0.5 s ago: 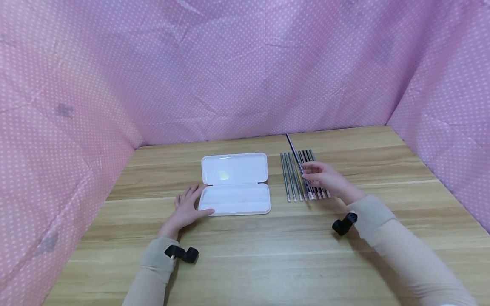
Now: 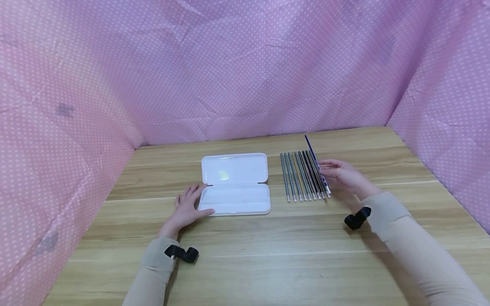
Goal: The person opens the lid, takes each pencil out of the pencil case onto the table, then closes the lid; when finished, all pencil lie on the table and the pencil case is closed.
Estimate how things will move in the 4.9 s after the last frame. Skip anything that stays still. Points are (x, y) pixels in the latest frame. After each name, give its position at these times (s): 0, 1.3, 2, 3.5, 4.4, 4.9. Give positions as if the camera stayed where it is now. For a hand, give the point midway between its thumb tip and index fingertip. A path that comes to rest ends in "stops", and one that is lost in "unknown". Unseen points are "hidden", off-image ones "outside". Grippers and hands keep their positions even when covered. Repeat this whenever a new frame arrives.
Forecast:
dark blue pencil: (318, 165) (326, 172) stops
right hand: (318, 168) (327, 177) (325, 178) (255, 160) (239, 165) (239, 165)

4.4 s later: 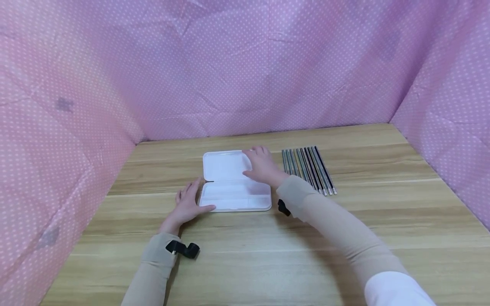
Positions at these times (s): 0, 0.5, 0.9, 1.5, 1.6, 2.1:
white pencil case lid: (235, 165) (235, 164) (233, 166) (232, 186) (233, 188) hidden
right hand: (240, 162) (240, 162) (240, 165) (242, 199) (243, 203) unknown

